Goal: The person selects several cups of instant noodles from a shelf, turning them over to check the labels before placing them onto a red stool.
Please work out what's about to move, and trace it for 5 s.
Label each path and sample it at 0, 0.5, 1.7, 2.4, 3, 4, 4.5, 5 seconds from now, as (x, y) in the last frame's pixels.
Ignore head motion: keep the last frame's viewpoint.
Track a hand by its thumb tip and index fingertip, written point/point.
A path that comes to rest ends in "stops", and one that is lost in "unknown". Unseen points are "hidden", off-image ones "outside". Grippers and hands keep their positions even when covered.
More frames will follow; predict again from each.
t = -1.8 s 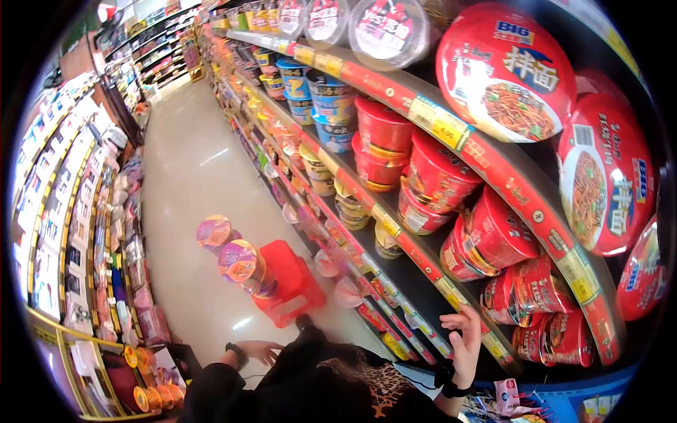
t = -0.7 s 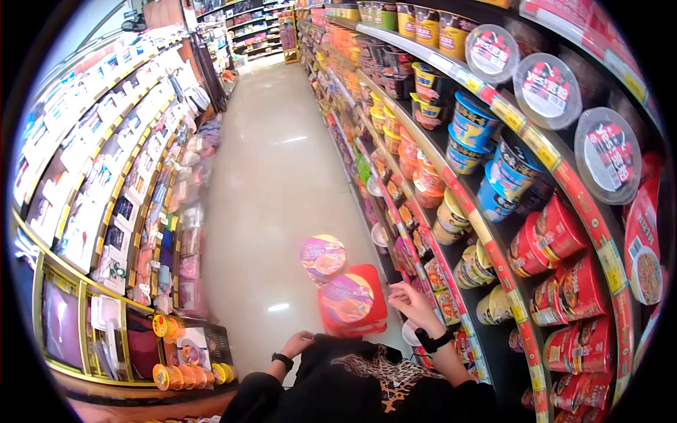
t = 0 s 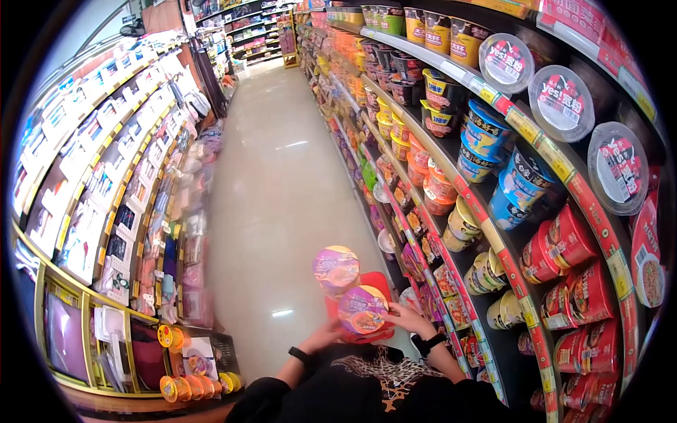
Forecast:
purple instant noodle cup: (363, 310) (398, 320) (518, 369) (515, 356) stops
purple instant noodle cup: hidden (361, 311) (361, 311) (361, 311) (361, 311) (362, 310) (394, 320) (481, 351)
left hand: (347, 334)/(350, 316) (382, 351)/(388, 327) (516, 374)/(524, 359) (516, 358)/(518, 344) (451, 324)/(450, 307) (342, 318)/(340, 313) (377, 325)/(375, 317) (459, 350)/(471, 339)
right hand: (383, 318)/(385, 304) (420, 333)/(420, 312) (523, 390)/(530, 378) (520, 375)/(520, 366) (484, 351)/(476, 348) (383, 308)/(381, 304) (421, 325)/(417, 317) (501, 380)/(502, 364)

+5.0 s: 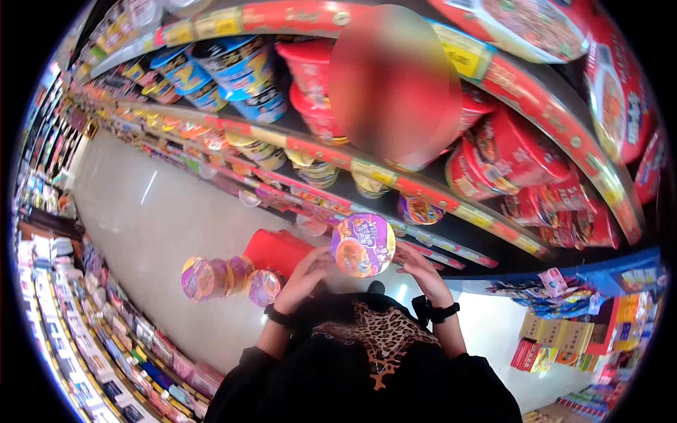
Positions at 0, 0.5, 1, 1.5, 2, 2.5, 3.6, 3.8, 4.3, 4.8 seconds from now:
purple instant noodle cup: (363, 245) (435, 259) (466, 236) (461, 229) stops
purple instant noodle cup: (199, 278) (199, 278) (199, 278) (199, 278) (199, 278) (199, 278) (199, 280) (199, 280) (215, 266) (294, 246)
left hand: (327, 271)/(332, 248) (401, 278)/(413, 254) (451, 242)/(449, 217) (458, 241)/(454, 223) (401, 235)/(404, 222) (232, 283)/(229, 269) (182, 315)/(180, 304) (182, 310)/(178, 299) (188, 301)/(187, 284) (258, 281)/(264, 259)
right hand: (405, 265)/(397, 242) (474, 289)/(466, 264) (495, 259)/(494, 240) (481, 242)/(483, 230) (448, 248)/(439, 245) (353, 237)/(344, 238) (204, 280)/(206, 267) (203, 282)/(202, 271) (222, 264)/(221, 251) (315, 254)/(313, 230)

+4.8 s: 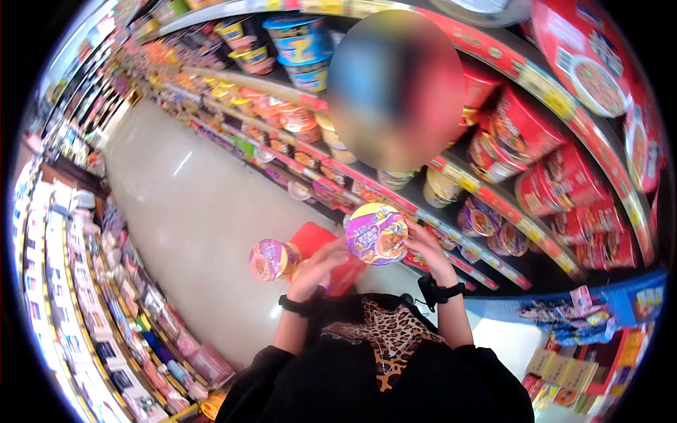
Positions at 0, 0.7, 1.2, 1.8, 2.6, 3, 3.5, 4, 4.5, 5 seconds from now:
purple instant noodle cup: (377, 234) (490, 267) (532, 278) (536, 268) (533, 264) stops
left hand: (344, 259)/(350, 240) (476, 277)/(479, 257) (536, 284)/(539, 263) (543, 273)/(545, 260) (545, 272)/(544, 262) (547, 276)/(540, 263) (525, 271)/(523, 259) (390, 265)/(385, 253) (288, 290)/(281, 279) (250, 302)/(251, 293)
right hand: (406, 240)/(403, 220) (518, 288)/(518, 270) (546, 303)/(549, 290) (547, 285)/(548, 277) (543, 274)/(546, 271) (537, 275)/(542, 272) (542, 273)/(556, 268) (499, 254)/(496, 249) (397, 250)/(391, 248) (316, 256)/(311, 252)

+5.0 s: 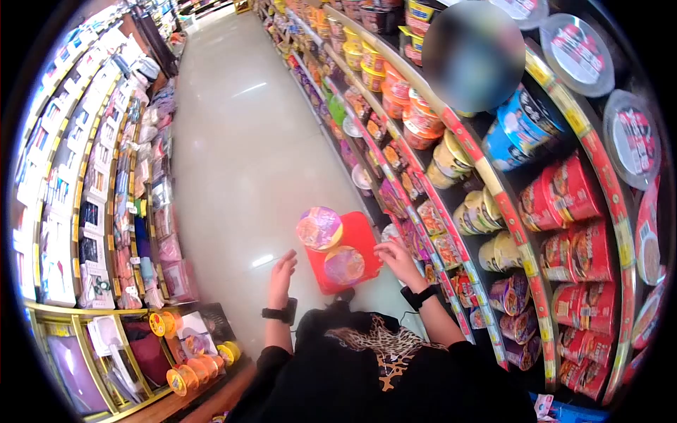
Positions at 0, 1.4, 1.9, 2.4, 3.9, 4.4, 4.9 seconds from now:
purple instant noodle cup: (319, 228) (377, 239) (466, 282) (513, 312) (512, 298) stops
left hand: (291, 261)/(293, 252) (342, 252)/(345, 226) (451, 297)/(458, 270) (511, 319)/(514, 313) (482, 284)/(484, 261) (355, 257)/(348, 239) (323, 275)/(321, 272)
right hand: (380, 254)/(377, 247) (409, 262)/(408, 244) (489, 314)/(491, 292) (523, 349)/(531, 332) (500, 307)/(496, 300) (448, 275)/(442, 269) (374, 260)/(374, 257)

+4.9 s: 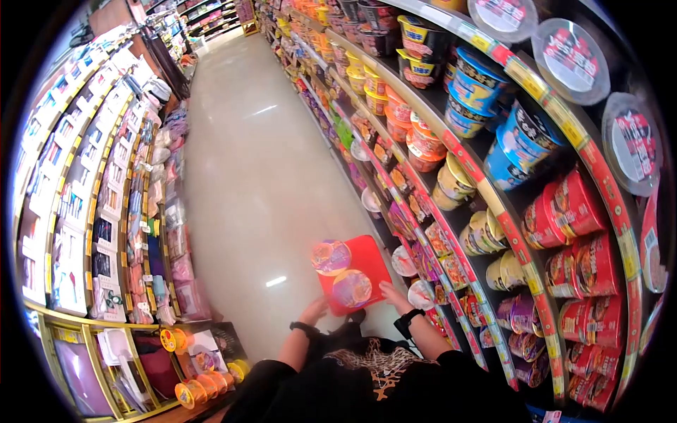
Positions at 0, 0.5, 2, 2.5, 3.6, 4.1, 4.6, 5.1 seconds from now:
purple instant noodle cup: (351, 288) (351, 288) (487, 305) (517, 353) (529, 354) (527, 348) stops
left hand: (330, 298)/(329, 295) (337, 295)/(342, 295) (469, 324)/(478, 298) (504, 367)/(518, 346) (531, 361)/(539, 342) (531, 358)/(536, 344) (480, 318)/(490, 303) (382, 293)/(387, 275)
right hand: (380, 283)/(381, 280) (366, 288)/(363, 286) (498, 335)/(508, 328) (521, 378)/(529, 376) (541, 374)/(549, 369) (528, 371)/(529, 365) (505, 339)/(501, 335) (453, 304)/(447, 300)

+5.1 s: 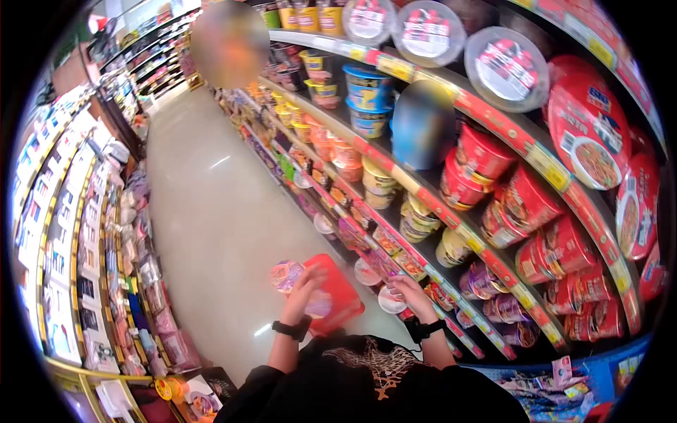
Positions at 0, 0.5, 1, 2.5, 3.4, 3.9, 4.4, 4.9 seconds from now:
purple instant noodle cup: (288, 276) (288, 276) (288, 278) (336, 268) (462, 319) (491, 351) (513, 356) (521, 345)
left hand: (318, 280)/(321, 265) (263, 282)/(265, 273) (260, 278)/(262, 278) (291, 263)/(299, 253) (438, 324)/(461, 293) (478, 351)/(502, 327) (529, 360)/(539, 341) (530, 345)/(535, 331)
right hand: (396, 282)/(391, 280) (321, 271)/(319, 267) (304, 271)/(312, 266) (367, 272)/(359, 264) (486, 357)/(499, 333) (508, 387)/(522, 369) (523, 389)/(534, 374) (536, 375)/(545, 362)

